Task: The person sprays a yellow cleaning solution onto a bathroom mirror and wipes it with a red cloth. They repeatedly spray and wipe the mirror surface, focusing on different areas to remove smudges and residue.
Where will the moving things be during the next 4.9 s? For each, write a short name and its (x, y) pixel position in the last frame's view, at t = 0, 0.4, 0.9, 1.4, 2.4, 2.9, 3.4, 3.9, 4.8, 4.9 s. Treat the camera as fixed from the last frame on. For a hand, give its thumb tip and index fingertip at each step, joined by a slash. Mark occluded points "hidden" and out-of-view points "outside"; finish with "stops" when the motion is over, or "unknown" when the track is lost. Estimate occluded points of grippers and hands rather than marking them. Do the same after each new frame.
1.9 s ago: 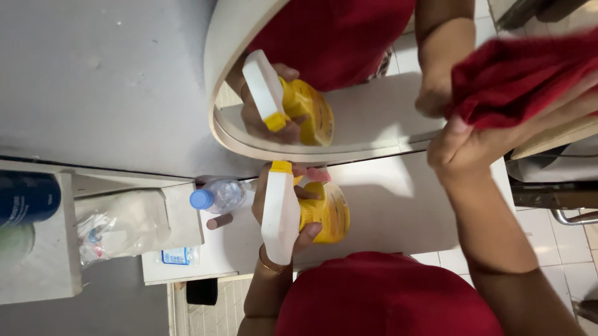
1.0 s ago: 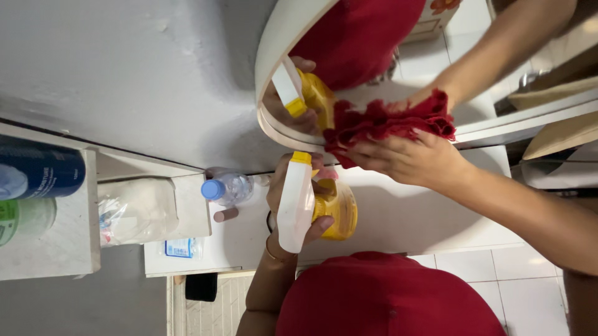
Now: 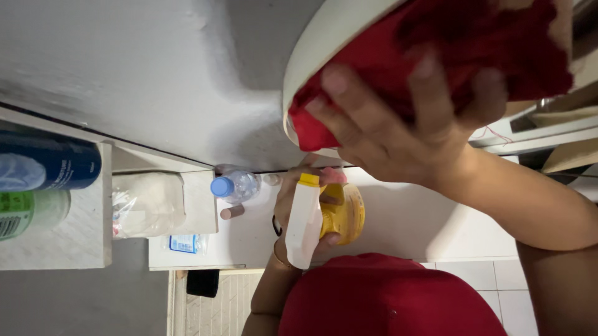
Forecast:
yellow spray bottle with white trigger head: (325, 217) (321, 216) (319, 218) (317, 220) (323, 210) (327, 210) (341, 206) (372, 200) (389, 202) (394, 204)
red cloth: (420, 70) (370, 122) (392, 131) (367, 109) (416, 138) (404, 147) (448, 152) (449, 167) (494, 167) (488, 169)
left hand: (344, 237)/(328, 173) (339, 236)/(320, 174) (337, 237)/(322, 176) (337, 240)/(323, 176) (346, 221)/(323, 157) (349, 224)/(319, 158) (363, 219)/(336, 157) (396, 214)/(374, 163) (416, 216)/(399, 178) (421, 219)/(405, 180)
right hand: (357, 129)/(339, 99) (344, 154)/(315, 135) (375, 160)/(345, 146) (334, 151)/(300, 127) (399, 167)/(368, 153) (395, 179)/(369, 163) (415, 177)/(399, 157) (433, 187)/(430, 153) (470, 188)/(481, 150) (460, 191)/(475, 152)

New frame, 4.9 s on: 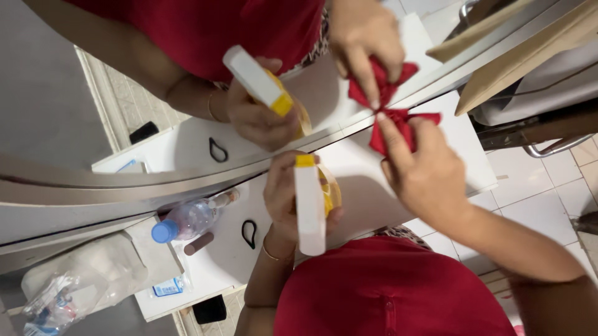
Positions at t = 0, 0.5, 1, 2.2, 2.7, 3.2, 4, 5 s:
yellow spray bottle with white trigger head: (316, 201) (322, 192) (328, 189) (335, 186) (337, 182) (340, 179) (351, 177) (351, 174)
red cloth: (400, 129) (408, 122) (364, 141) (413, 118) (435, 103) (394, 122) (387, 125) (445, 103)
left hand: (347, 206)/(318, 172) (352, 199)/(327, 161) (360, 192)/(331, 147) (365, 184)/(336, 139) (366, 181)/(338, 135) (369, 179)/(343, 129) (379, 180)/(353, 132) (380, 178)/(356, 131)
right hand: (385, 158)/(380, 117) (397, 151)/(387, 112) (357, 170)/(344, 130) (398, 146)/(394, 106) (420, 135)/(414, 95) (383, 150)/(375, 113) (381, 154)/(370, 115) (427, 133)/(429, 87)

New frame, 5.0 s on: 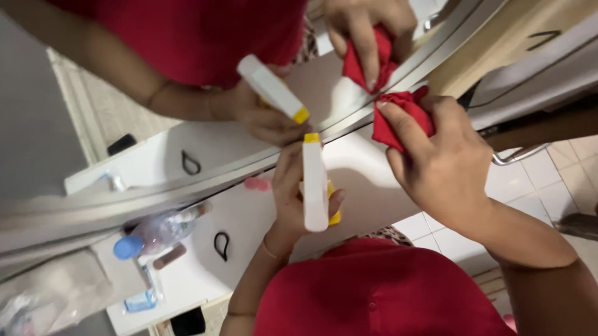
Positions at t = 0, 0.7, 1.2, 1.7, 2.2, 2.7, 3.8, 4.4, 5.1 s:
yellow spray bottle with white trigger head: (318, 189) (320, 194) (322, 192) (318, 194) (317, 190) (322, 191) (317, 189) (310, 187) (307, 195)
red cloth: (403, 117) (351, 149) (372, 132) (403, 113) (366, 127) (357, 136) (397, 96) (406, 16) outside
left hand: (347, 192)/(320, 145) (348, 194)/(319, 155) (348, 189)/(319, 145) (343, 191)/(318, 151) (341, 189)/(318, 149) (349, 190)/(321, 144) (346, 189)/(316, 141) (335, 187)/(308, 141) (336, 198)/(310, 150)
right hand: (390, 145)/(385, 102) (349, 171)/(330, 143) (365, 155)/(353, 122) (392, 136)/(388, 105) (358, 147)/(348, 122) (352, 161)/(339, 130) (386, 132)/(410, 66) (401, 84)/outside (245, 43)/outside

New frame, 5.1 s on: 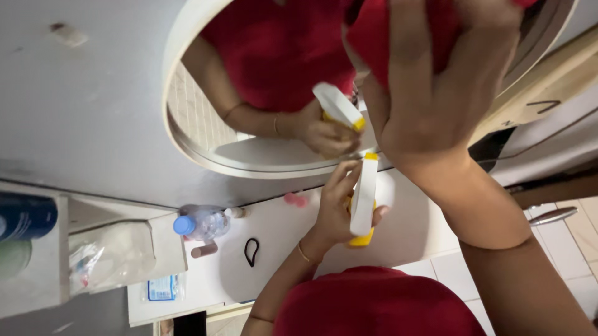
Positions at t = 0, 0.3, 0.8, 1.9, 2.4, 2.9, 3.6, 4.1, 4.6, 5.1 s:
yellow spray bottle with white trigger head: (363, 202) (339, 226) (326, 257) (280, 227) (263, 228) (252, 224) (250, 223) (243, 224) (245, 222) (244, 219)
red cloth: (435, 33) (363, 103) (346, 129) (395, 78) (342, 101) (343, 90) (370, 83) (297, 153) (344, 150) (305, 152)
left hand: (387, 210)/(374, 165) (365, 239)/(350, 189) (352, 269)/(339, 229) (308, 243)/(295, 188) (293, 243)/(274, 198) (267, 237)/(255, 184) (259, 235)/(246, 180) (249, 239)/(234, 182) (251, 238)/(240, 179) (248, 233)/(235, 179)
right hand: (383, 68)/outside (337, 125)/(333, 90) (331, 142)/(328, 117) (332, 93)/(385, 44) (304, 118)/(307, 99) (288, 135)/(308, 87) (325, 127)/(333, 87) (285, 179)/(264, 171) (328, 171)/(313, 171) (292, 175)/(274, 174)

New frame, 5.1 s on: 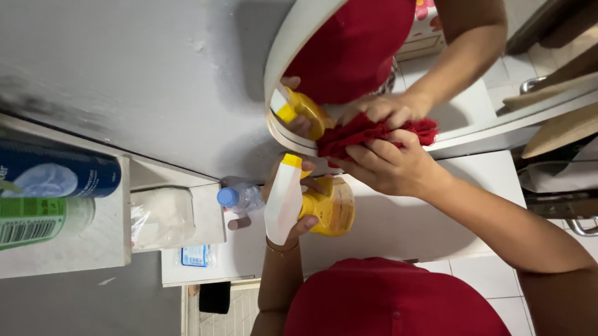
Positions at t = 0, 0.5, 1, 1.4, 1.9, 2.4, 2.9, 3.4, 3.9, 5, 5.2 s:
yellow spray bottle with white trigger head: (308, 203) (308, 214) (307, 216) (295, 221) (300, 216) (302, 211) (316, 218) (313, 214) stops
red cloth: (374, 139) (342, 123) (345, 70) (343, 126) (401, 142) (368, 139) (323, 102) (450, 18) (515, 22) (457, 26) (397, 67)
left hand: (314, 218)/(300, 161) (324, 231)/(311, 173) (328, 231)/(315, 175) (311, 242)/(296, 180) (312, 235)/(294, 172) (314, 224)/(285, 171) (340, 232)/(317, 176) (331, 226)/(312, 169) (329, 226)/(304, 166) stops
right hand: (355, 162)/(337, 159) (312, 163)/(293, 142) (312, 121)/(288, 105) (311, 159)/(304, 144) (381, 166)/(370, 159) (341, 168)/(332, 156) (295, 144)/(280, 126) (417, 67)/(420, 26) (431, 58)/(438, 18) (424, 66)/outside (338, 123)/(331, 82)

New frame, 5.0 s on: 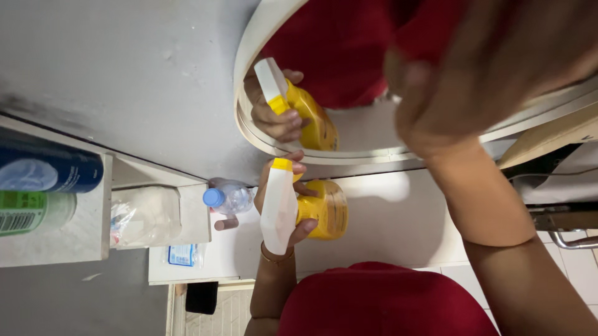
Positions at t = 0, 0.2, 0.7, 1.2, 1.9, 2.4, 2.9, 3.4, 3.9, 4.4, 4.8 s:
red cloth: (444, 28) (387, 66) (481, 39) (349, 99) (479, 39) (344, 107) (510, 43) (340, 114) (340, 36) (592, 15) (581, 75)
right hand: (413, 66)/outside (330, 120)/(323, 80) (455, 82)/(484, 23) (317, 137)/(292, 116) (464, 69)/(477, 33) (313, 148)/(286, 130) (481, 81)/(529, 24) (305, 151)/(282, 131) (298, 97)/(286, 77) (559, 29)/outside (516, 95)/outside

